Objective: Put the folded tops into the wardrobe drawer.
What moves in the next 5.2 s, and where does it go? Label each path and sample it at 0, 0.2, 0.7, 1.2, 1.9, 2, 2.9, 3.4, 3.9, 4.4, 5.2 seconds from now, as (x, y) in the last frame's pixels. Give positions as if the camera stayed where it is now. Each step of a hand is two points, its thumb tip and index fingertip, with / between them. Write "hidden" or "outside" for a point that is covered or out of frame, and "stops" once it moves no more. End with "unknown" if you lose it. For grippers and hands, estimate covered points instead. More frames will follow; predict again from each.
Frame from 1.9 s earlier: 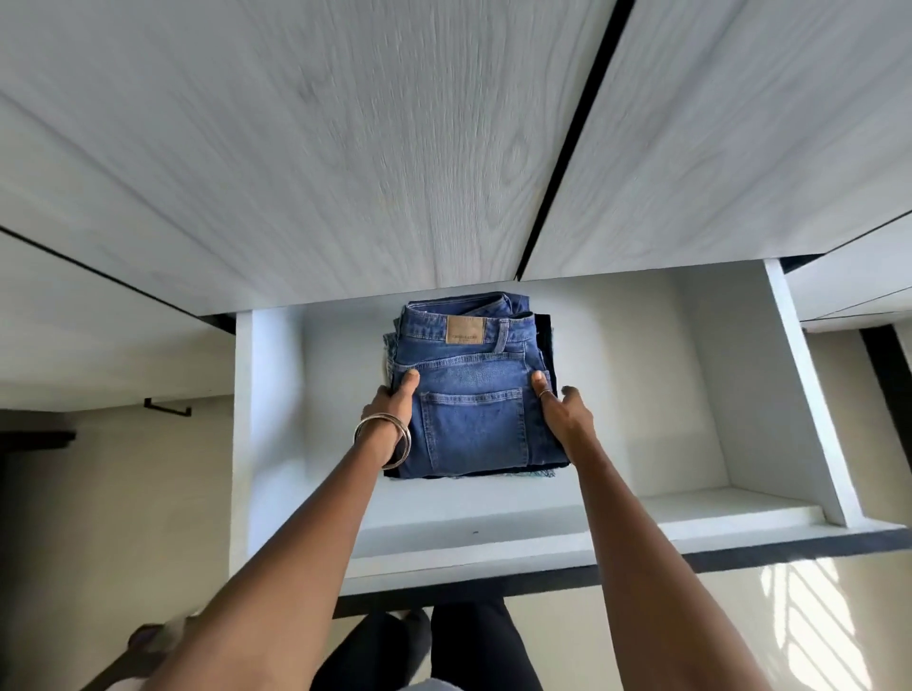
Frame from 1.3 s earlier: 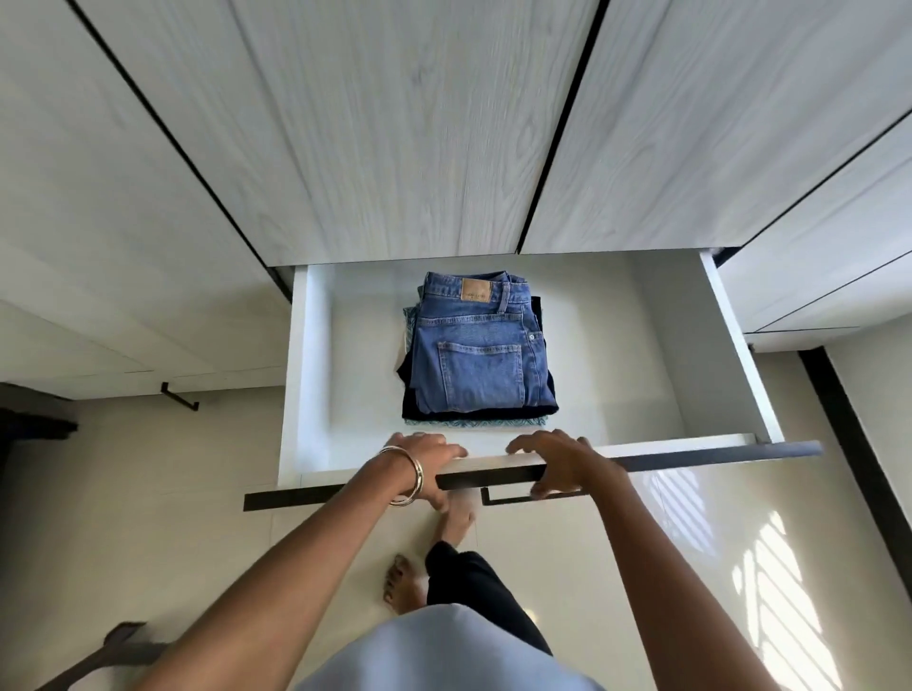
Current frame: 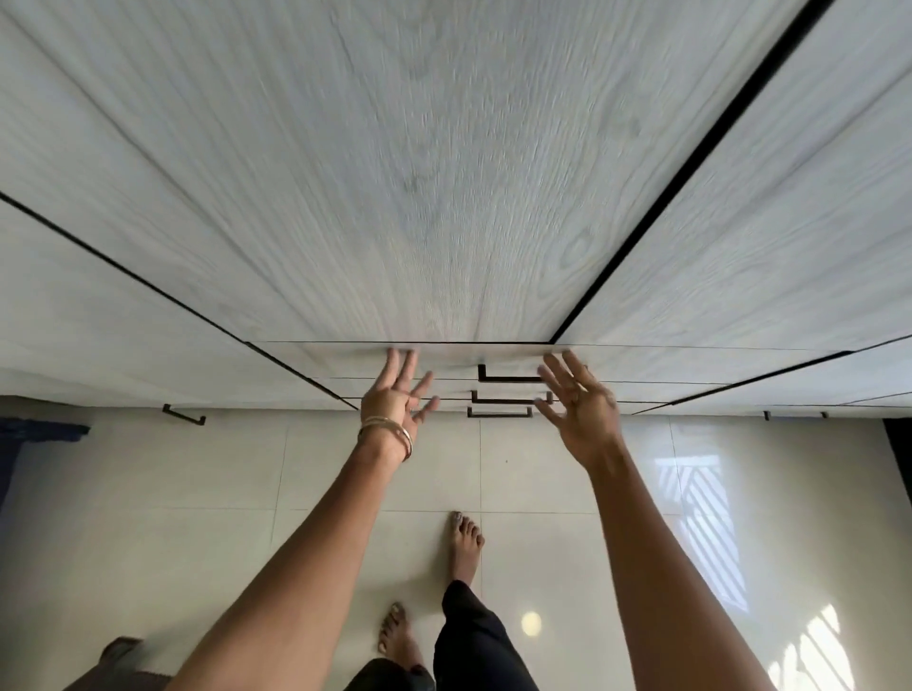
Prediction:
grey wardrobe drawer with black handle: (513, 390) (513, 390) (514, 392) (520, 449) (527, 471) stops
left hand: (410, 394)/(406, 350) (439, 439)/(460, 424) (467, 428)/(488, 399) (477, 522)/(491, 515) (402, 537)/(416, 525) (380, 511)/(396, 499) outside outside outside outside outside
right hand: (565, 384)/(556, 362) (538, 437)/(525, 427) (507, 429)/(511, 397) (504, 520)/(507, 529) (488, 526)/(481, 530) (452, 488)/(436, 488) outside outside outside outside outside

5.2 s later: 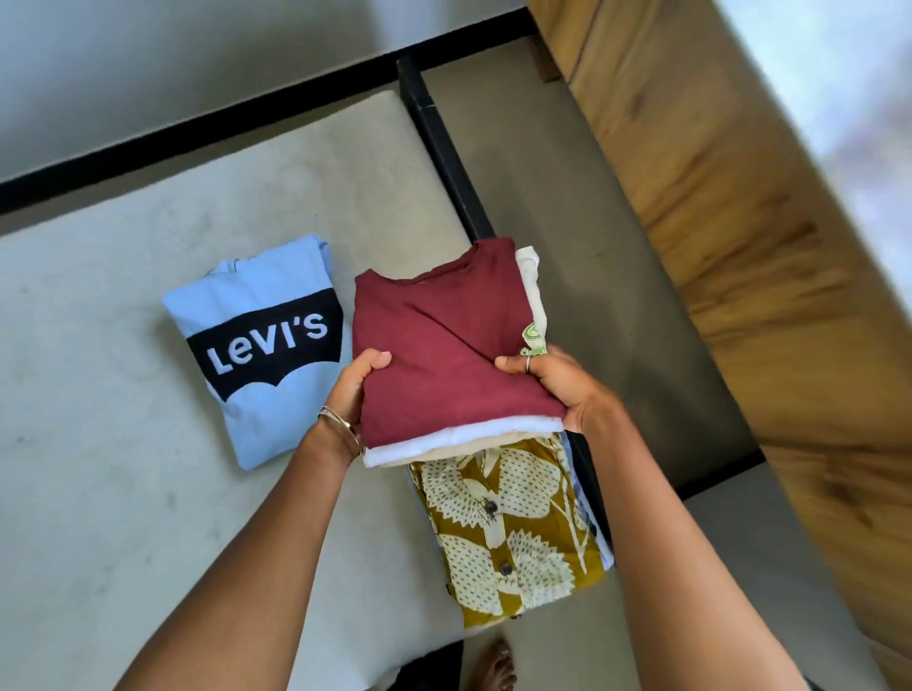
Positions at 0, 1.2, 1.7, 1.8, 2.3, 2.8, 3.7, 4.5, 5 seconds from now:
folded stack with maroon T-shirt: (453, 350) hidden hidden hidden outside outside outside stops

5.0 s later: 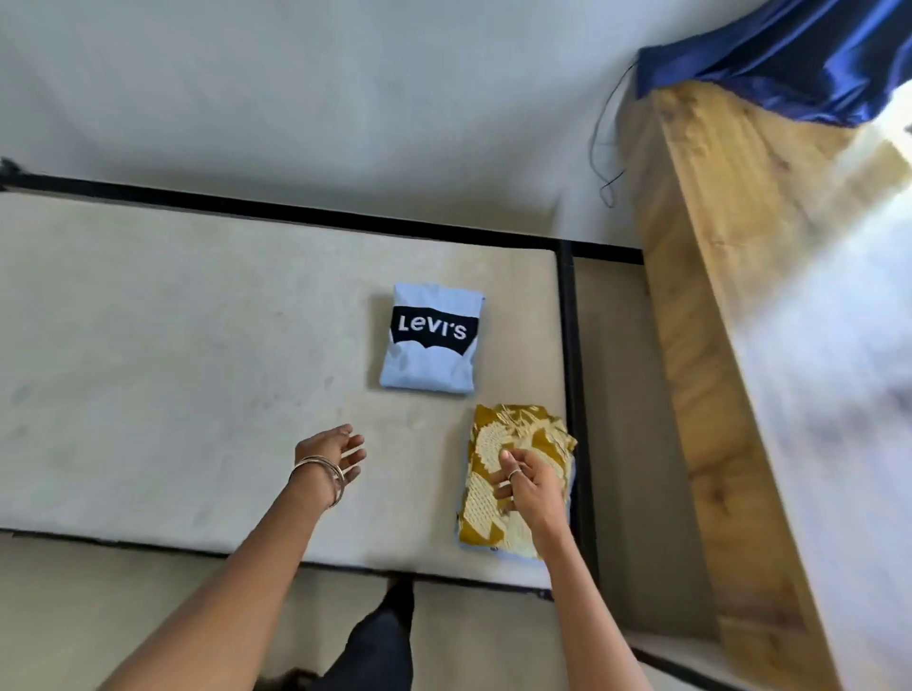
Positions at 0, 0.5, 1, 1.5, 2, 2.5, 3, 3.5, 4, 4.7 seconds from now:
folded light blue Levi's sweatshirt: (432, 338) (432, 338) (433, 346) (496, 436) outside hidden hidden hidden hidden outside
left hand: (347, 437)/(355, 431) (392, 326)/(385, 337) (409, 332)/(417, 336) (460, 410)/(476, 417) outside unknown
right hand: (507, 454)/(497, 456) (465, 336)/(479, 346) (455, 350)/(457, 349) (545, 459)/(542, 455) outside unknown

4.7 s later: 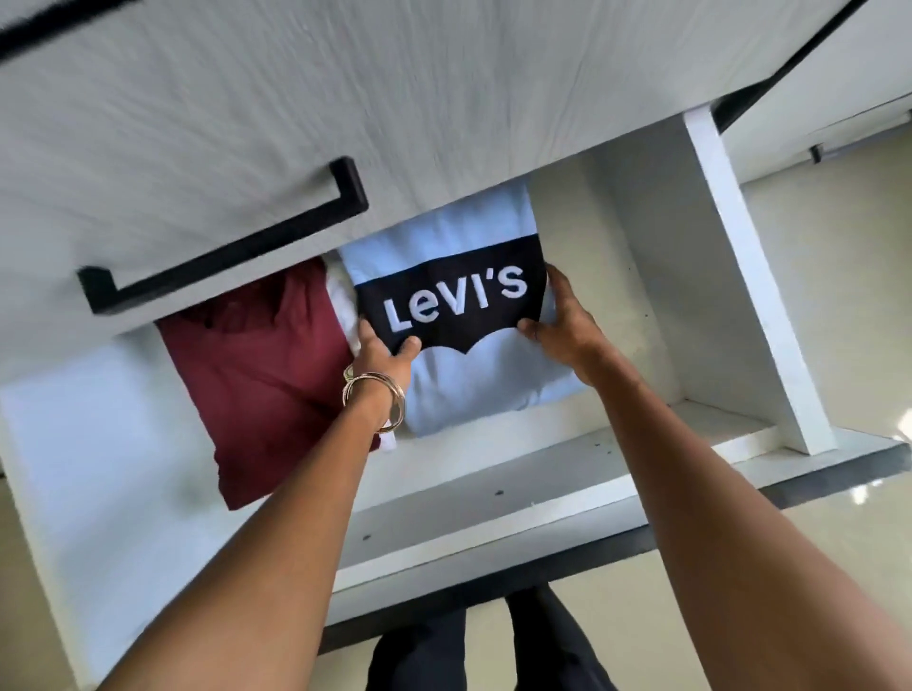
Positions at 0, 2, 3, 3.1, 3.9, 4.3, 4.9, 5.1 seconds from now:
grey wardrobe drawer with black handle: hidden (376, 310) (422, 370) (421, 387) (389, 423) stops
left hand: (416, 340)/(367, 319) (316, 377)/(327, 348) (421, 473)/(424, 463) (414, 484)/(413, 473) (241, 557)/(254, 523) outside outside outside
right hand: (523, 324)/(545, 269) (442, 336)/(425, 329) (453, 456)/(466, 455) (463, 465)/(473, 466) (308, 494)/(271, 492) outside unknown

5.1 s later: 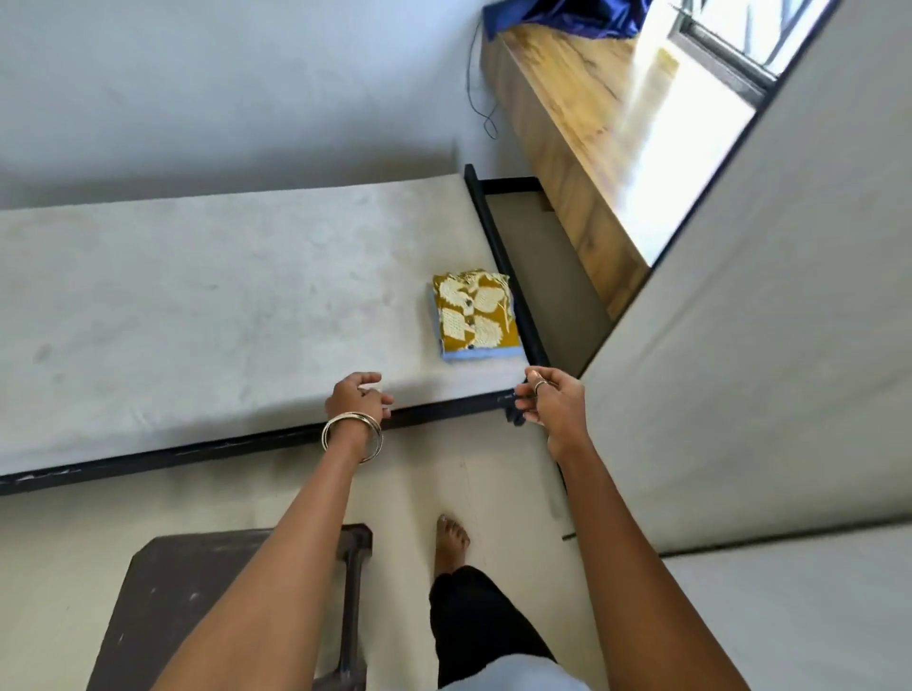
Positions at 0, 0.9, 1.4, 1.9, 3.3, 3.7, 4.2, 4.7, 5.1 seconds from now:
folded stack with mustard floral shirt: (475, 313) (475, 313) (471, 307) (486, 304) outside outside outside outside outside
left hand: (369, 397)/(381, 378) (444, 294)/(431, 308) (454, 297)/(445, 314) (476, 280)/(469, 293) outside outside outside outside outside
right hand: (532, 375)/(524, 375) (499, 295)/(509, 305) (488, 298)/(497, 315) (511, 299)/(525, 312) outside outside outside outside outside

